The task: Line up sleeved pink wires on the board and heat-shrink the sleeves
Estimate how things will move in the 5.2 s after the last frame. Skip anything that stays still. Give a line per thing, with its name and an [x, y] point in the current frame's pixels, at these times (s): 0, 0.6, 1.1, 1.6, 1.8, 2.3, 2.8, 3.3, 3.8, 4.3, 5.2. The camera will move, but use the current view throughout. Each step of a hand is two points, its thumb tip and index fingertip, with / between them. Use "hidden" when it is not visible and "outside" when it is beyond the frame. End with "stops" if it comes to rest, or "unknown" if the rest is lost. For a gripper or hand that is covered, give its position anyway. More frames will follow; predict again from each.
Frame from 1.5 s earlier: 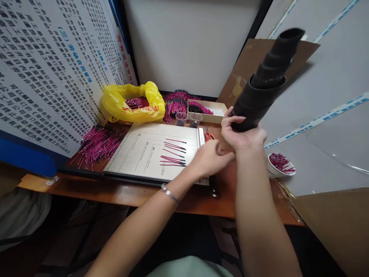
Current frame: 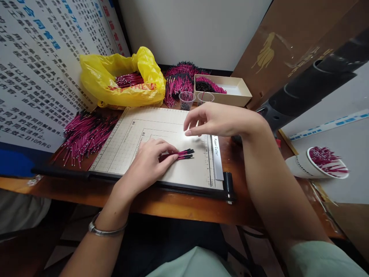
right hand: [184, 134]/[185, 134] [201, 148]/[198, 151] [199, 147]/[196, 151] [200, 148]/[196, 152] [200, 148]/[195, 153] [202, 144]/[197, 150] [199, 143]/[194, 149] [204, 147]/[200, 152] [203, 148]/[199, 152] [201, 145]/[198, 151] [203, 149]/[199, 154]

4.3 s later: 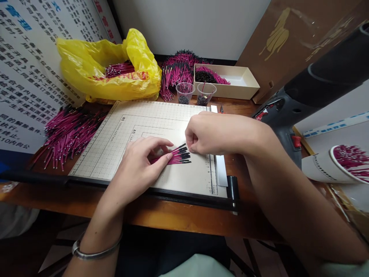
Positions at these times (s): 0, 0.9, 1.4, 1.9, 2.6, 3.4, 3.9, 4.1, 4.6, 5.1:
bunch of sleeved pink wires: [173, 156] [173, 157] [172, 155] [172, 156] [171, 155] [177, 150] [182, 140] [160, 112] [108, 35] hidden
left hand: [172, 152]/[173, 150] [171, 153]/[173, 150] [173, 154]/[173, 149] [175, 157]/[175, 151] [171, 159]/[163, 164] [161, 149]/[168, 157] [175, 142]/[174, 149] [147, 123]/[149, 127] [121, 56]/[101, 54] [127, 66]/[123, 65]
right hand: [200, 144]/[197, 151] [203, 149]/[199, 154] [202, 151]/[198, 154] [202, 152]/[200, 154] [204, 149]/[205, 151] [209, 145]/[212, 148] [219, 139]/[216, 145] [221, 138]/[216, 144] [216, 143]/[218, 149] [212, 140]/[218, 145]

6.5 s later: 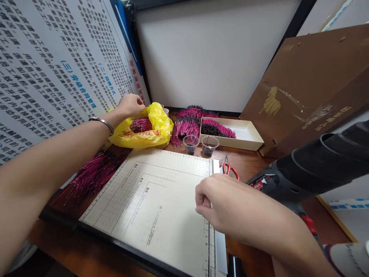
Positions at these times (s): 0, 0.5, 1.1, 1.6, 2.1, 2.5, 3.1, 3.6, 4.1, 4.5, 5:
small bunch of sleeved pink wires: hidden hidden hidden hidden hidden hidden hidden hidden [94, 149] [84, 146] [171, 180]
left hand: [143, 109]/[143, 108] [145, 112]/[143, 110] [107, 157]/[112, 155] [127, 151]/[123, 146] [132, 149]/[129, 144] [109, 157]/[104, 155] [109, 161]/[104, 157] [107, 161]/[102, 158] [103, 151]/[95, 153] [99, 150]/[89, 150] [169, 179]/[171, 182]
right hand: [208, 205]/[212, 215] [204, 207]/[210, 215] [199, 209]/[202, 220] [200, 210]/[198, 219] [187, 210]/[202, 223] [184, 209]/[200, 220] [184, 211]/[205, 222] [181, 213]/[203, 221] [182, 213]/[204, 225] [182, 210]/[204, 225] [196, 188]/[196, 187]

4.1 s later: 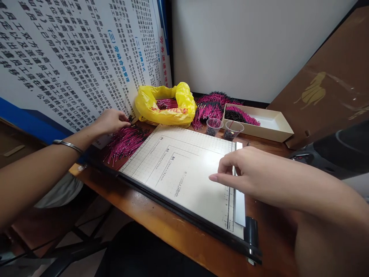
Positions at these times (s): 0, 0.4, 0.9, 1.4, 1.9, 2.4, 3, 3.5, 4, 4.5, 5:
small bunch of sleeved pink wires: [127, 120] [122, 115] [201, 150] [209, 163] [203, 163] [204, 168] [203, 169] [203, 171] [199, 172] stops
left hand: [133, 124]/[127, 124] [133, 120]/[123, 120] [196, 151]/[197, 155] [210, 166]/[213, 166] [203, 158]/[207, 162] [203, 165]/[206, 166] [204, 164]/[206, 167] [205, 167]/[207, 168] [208, 160]/[205, 165] [211, 157]/[202, 163] [209, 158]/[207, 164]
right hand: [210, 177]/[229, 189] [210, 175]/[229, 190] [222, 161]/[220, 161] [222, 170]/[218, 168] [219, 170]/[218, 173] [217, 170]/[216, 174] [217, 170]/[213, 173] [213, 171]/[210, 172] [215, 171]/[214, 173] [218, 167]/[216, 171] [218, 165]/[218, 169]

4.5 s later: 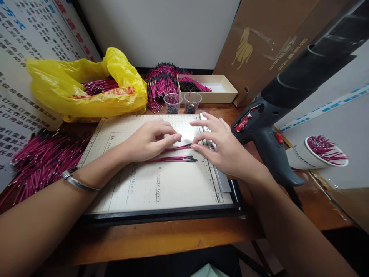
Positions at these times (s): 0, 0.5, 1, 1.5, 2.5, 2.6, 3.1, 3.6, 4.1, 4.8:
single pink wire: [176, 148] [181, 142] [184, 133] [150, 78] hidden hidden hidden hidden hidden hidden
left hand: [181, 137]/[174, 148] [180, 139]/[180, 146] [175, 131]/[175, 136] [152, 81]/[147, 93] [160, 98]/[150, 93] [157, 97]/[151, 90] [156, 93]/[150, 92] [183, 126]/[176, 133] [180, 149]/[178, 153] [183, 144]/[183, 149]
right hand: [191, 145]/[191, 150] [191, 142]/[192, 147] [198, 134]/[196, 138] [204, 125]/[206, 114] [208, 124]/[208, 113] [207, 124]/[208, 114] [204, 126]/[206, 118] [198, 140]/[195, 143] [196, 146]/[194, 150] [190, 146]/[188, 142]

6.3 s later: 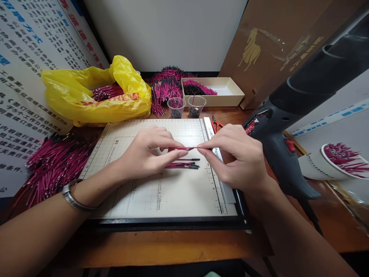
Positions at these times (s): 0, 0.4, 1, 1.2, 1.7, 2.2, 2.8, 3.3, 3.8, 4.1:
left hand: [188, 151]/[188, 156] [185, 148]/[167, 163] [191, 162]/[186, 165] [188, 159]/[190, 165] [181, 146]/[184, 154] [175, 145]/[173, 149] [178, 152]/[177, 156] [179, 143]/[178, 147] [182, 148]/[181, 148] [182, 147]/[184, 151]
right hand: [199, 147]/[198, 155] [197, 149]/[197, 156] [193, 153]/[193, 160] [192, 154]/[191, 159] [196, 151]/[195, 156] [198, 151]/[195, 156] [193, 149]/[188, 151] [194, 148]/[193, 152] [194, 145]/[192, 149] [194, 144]/[192, 148]

